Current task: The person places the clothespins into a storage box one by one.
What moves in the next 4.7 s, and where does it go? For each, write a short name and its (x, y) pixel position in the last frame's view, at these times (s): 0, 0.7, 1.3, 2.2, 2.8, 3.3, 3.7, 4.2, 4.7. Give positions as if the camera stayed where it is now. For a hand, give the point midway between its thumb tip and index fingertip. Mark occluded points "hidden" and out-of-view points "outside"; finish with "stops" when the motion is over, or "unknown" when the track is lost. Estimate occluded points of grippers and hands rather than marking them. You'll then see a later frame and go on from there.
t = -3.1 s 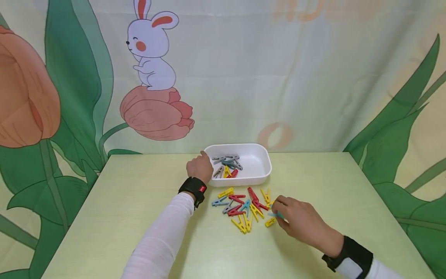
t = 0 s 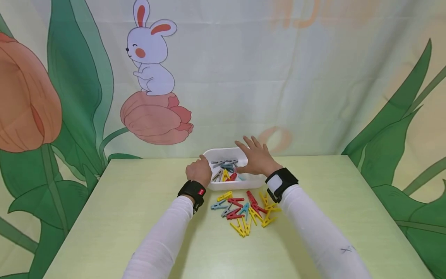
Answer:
yellow clothespin: (247, 226) (247, 226) (247, 226) (247, 226) (247, 226) (249, 223) (247, 222) (245, 217) (248, 196)
right hand: (230, 154) (225, 169) (230, 193) (237, 234) (240, 237) (241, 237) (239, 228) (240, 222) (245, 204)

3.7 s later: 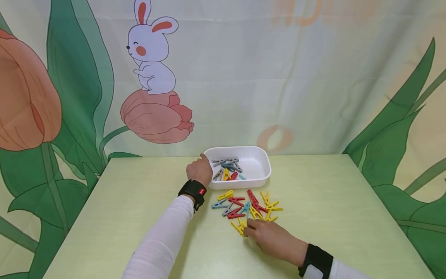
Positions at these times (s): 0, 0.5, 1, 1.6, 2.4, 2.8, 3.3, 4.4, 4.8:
yellow clothespin: (248, 222) (246, 216) (249, 196) (251, 166) (241, 140) (243, 148) hidden (253, 168) (253, 168)
right hand: (240, 228) (241, 222) (246, 203) (247, 176) (236, 151) (233, 150) (234, 153) (228, 150) (228, 156)

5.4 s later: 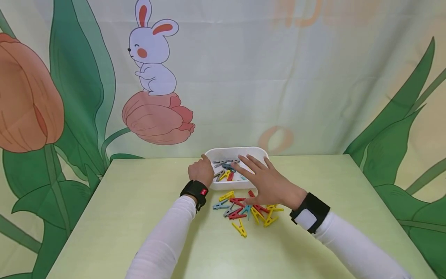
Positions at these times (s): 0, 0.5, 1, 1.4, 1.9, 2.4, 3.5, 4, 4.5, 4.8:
yellow clothespin: (240, 229) (240, 229) (240, 229) (240, 229) (240, 230) (244, 242) (250, 218) (253, 194) (250, 176) (249, 165)
right hand: (232, 179) (232, 208) (236, 228) (240, 233) (240, 232) (241, 232) (249, 208) (253, 189) (251, 172) (249, 162)

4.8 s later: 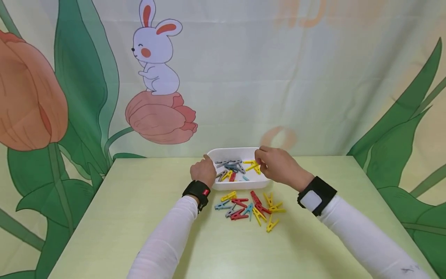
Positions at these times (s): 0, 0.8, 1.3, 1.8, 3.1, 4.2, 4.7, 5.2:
yellow clothespin: (252, 165) (249, 141) (241, 153) (252, 171) stops
right hand: (251, 163) (245, 142) (238, 151) (231, 152) (243, 183) (255, 248) (259, 249) (257, 244)

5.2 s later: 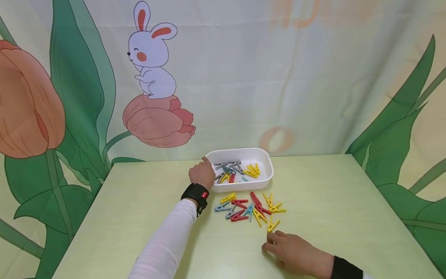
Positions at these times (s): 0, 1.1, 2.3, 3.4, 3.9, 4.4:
yellow clothespin: (272, 226) (274, 230) (274, 206) (258, 159) (250, 150) (242, 146)
right hand: (258, 246) (258, 231) (265, 200) (250, 162) (242, 152) (235, 147)

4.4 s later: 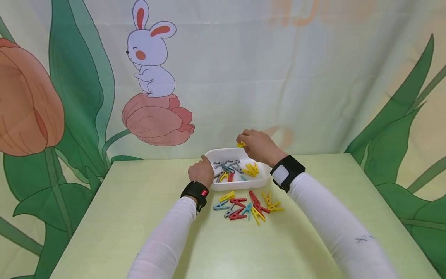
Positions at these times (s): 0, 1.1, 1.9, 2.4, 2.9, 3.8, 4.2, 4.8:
yellow clothespin: (240, 145) (240, 175) stops
right hand: (234, 146) (224, 157) (229, 149) (229, 167) (237, 195) (248, 213) (250, 211) (251, 210)

